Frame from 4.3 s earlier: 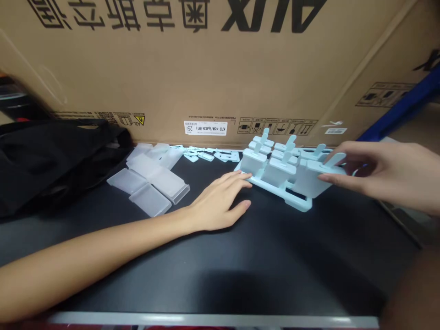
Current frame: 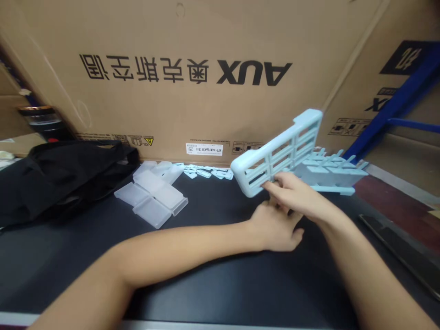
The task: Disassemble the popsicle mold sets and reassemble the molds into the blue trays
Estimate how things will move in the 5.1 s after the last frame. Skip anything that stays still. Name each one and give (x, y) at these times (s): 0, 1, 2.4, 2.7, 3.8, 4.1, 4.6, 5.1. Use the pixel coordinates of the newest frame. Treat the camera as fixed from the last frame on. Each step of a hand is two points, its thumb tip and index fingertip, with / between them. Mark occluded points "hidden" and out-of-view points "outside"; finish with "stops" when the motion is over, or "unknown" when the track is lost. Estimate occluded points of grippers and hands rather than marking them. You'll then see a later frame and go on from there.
blue nine-slot tray: (276, 153) (247, 246) (244, 236) stops
blue slotted mold lid: hidden (251, 172) (258, 175) (246, 183) (247, 187) stops
right hand: (259, 185)/(270, 195) (264, 176)/(264, 169) (255, 176)/(257, 176) (246, 182)/(245, 184) (234, 175)/(230, 169) (233, 171)/(233, 172) (226, 173)/(221, 173) (244, 172)/(245, 173)

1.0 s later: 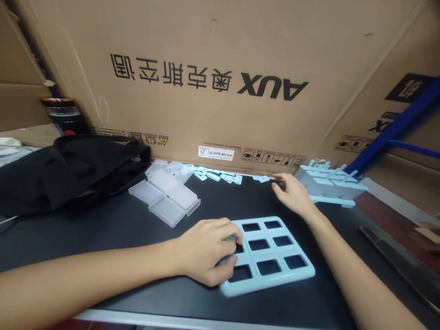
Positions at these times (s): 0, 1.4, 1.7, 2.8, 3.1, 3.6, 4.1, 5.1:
blue nine-slot tray: (264, 250) (260, 241) stops
translucent popsicle mold cup: (184, 198) (184, 198) (184, 198) (184, 198) (184, 198) (184, 198) (184, 198) (232, 188)
blue slotted mold lid: (261, 179) (268, 182) (255, 189) (255, 193) stops
blue popsicle stick: hidden hidden hidden hidden hidden hidden (258, 170) (270, 202)
left hand: (235, 259)/(229, 258) (229, 240)/(231, 237) (226, 189)/(225, 187) (223, 171)/(223, 171) (218, 180)/(221, 179) (216, 201)/(217, 199) (207, 200)/(207, 186) (247, 191)/(236, 188)
right hand: (274, 184)/(273, 178) (265, 184)/(266, 183) (255, 189)/(253, 190) (244, 181)/(239, 174) (242, 176)/(242, 178) (235, 179)/(230, 178) (256, 179)/(257, 180) (269, 195)/(261, 193)

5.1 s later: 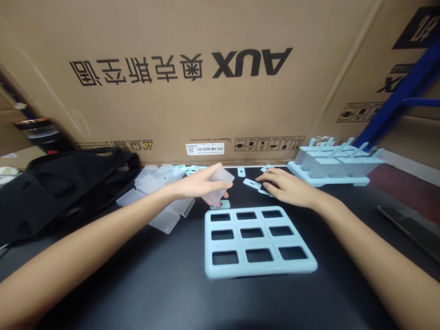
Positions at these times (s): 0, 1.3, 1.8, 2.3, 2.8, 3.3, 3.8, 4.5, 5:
translucent popsicle mold cup: (219, 183) (230, 192) (218, 187) (225, 194) (234, 209) (232, 213) (233, 218) (228, 221) (226, 223)
blue slotted mold lid: (252, 184) (256, 180) (261, 210) (299, 248) (283, 210) (245, 203) (247, 216) (243, 218) (237, 214)
blue popsicle stick: (267, 192) (267, 199) (267, 199) (267, 199) (267, 199) hidden hidden (268, 196) (274, 182)
left hand: (234, 185)/(224, 183) (237, 202)/(218, 197) (223, 192)/(211, 194) (230, 208)/(223, 193) (244, 219)/(221, 207) (246, 226)/(232, 208) (245, 225)/(253, 204) (246, 233)/(245, 214) (232, 220)/(246, 211)
right hand: (265, 185)/(258, 184) (258, 179)/(253, 176) (257, 206)/(252, 207) (295, 252)/(288, 253) (280, 214)/(280, 210) (245, 203)/(242, 200) (247, 215)/(248, 212) (269, 198)/(272, 194) (268, 187)/(277, 184)

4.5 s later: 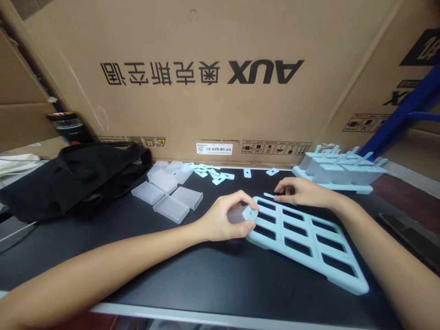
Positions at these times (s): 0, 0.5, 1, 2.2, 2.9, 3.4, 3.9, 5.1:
translucent popsicle mold cup: (237, 214) (230, 215) (228, 212) (233, 212) (233, 210) (225, 206) (220, 202) (226, 202)
blue slotted mold lid: (250, 214) (238, 208) (234, 204) (240, 203) (241, 202) (227, 199) (220, 195) (232, 188)
blue popsicle stick: (274, 196) (280, 183) (271, 186) (259, 196) (250, 197) (247, 200) (244, 194) (237, 182)
left hand: (255, 225)/(254, 209) (244, 211)/(255, 206) (239, 207)/(254, 204) (239, 205)/(252, 203) (243, 203)/(249, 203) (247, 207)/(250, 206) (244, 201)/(247, 201) (232, 185)/(236, 189)
right hand: (275, 198)/(278, 196) (275, 187)/(284, 185) (275, 188)/(280, 188) (266, 199)/(266, 197) (245, 175)/(240, 175) (217, 174)/(212, 171) (221, 169)/(220, 170) (244, 197)/(232, 189)

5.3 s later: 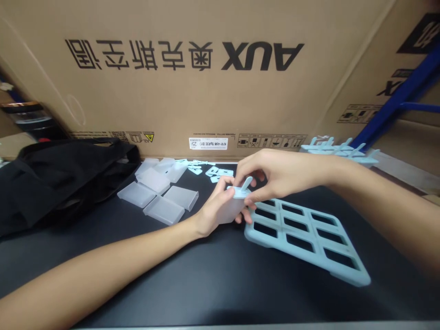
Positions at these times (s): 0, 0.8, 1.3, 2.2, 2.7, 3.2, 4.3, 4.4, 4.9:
translucent popsicle mold cup: (230, 206) (328, 199) (330, 210) (323, 200) (324, 188) stops
blue slotted mold lid: (241, 192) (340, 185) (339, 198) (329, 190) (327, 181) stops
blue popsicle stick: (246, 183) (351, 176) (350, 191) (339, 183) (332, 173) stops
left hand: (234, 185)/(236, 189) (262, 231)/(263, 230) (266, 243)/(256, 237) (270, 254)/(265, 239) (272, 252)/(265, 234) (266, 240)/(263, 226) (252, 223)/(249, 210) (251, 221)/(244, 207) (241, 215)/(246, 212)
right hand: (249, 201)/(237, 195) (344, 197)/(337, 183) (345, 209)/(339, 198) (336, 195)/(331, 189) (240, 172)/(240, 170) (216, 174)/(212, 169) (220, 170)/(217, 168) (225, 168)/(218, 167) (229, 177)/(229, 177)

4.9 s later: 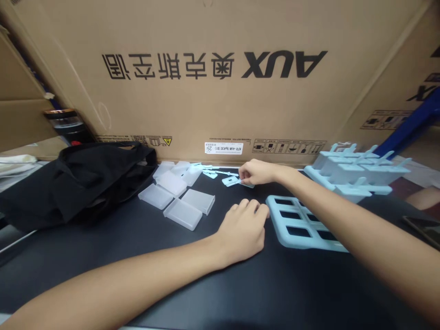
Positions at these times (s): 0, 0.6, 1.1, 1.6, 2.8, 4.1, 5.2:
blue slotted mold lid: hidden hidden (257, 212) (255, 201) (287, 198) (260, 240) (249, 235)
translucent popsicle mold cup: (198, 201) (198, 201) (198, 201) (198, 201) (257, 223) (247, 232) (239, 233)
blue popsicle stick: hidden hidden (246, 181) (250, 181) hidden (250, 181) (281, 195)
left hand: (260, 222)/(265, 219) (259, 220)/(270, 223) (253, 205)/(259, 207) (261, 191)/(253, 182) (266, 241)/(269, 220) (259, 235)/(264, 239) (260, 263)/(262, 242)
right hand: (245, 183)/(245, 183) (250, 183)/(244, 183) (260, 176)/(254, 175) (256, 202)/(248, 193) (291, 192)/(287, 187) (264, 183)/(261, 183) (288, 194)/(292, 192)

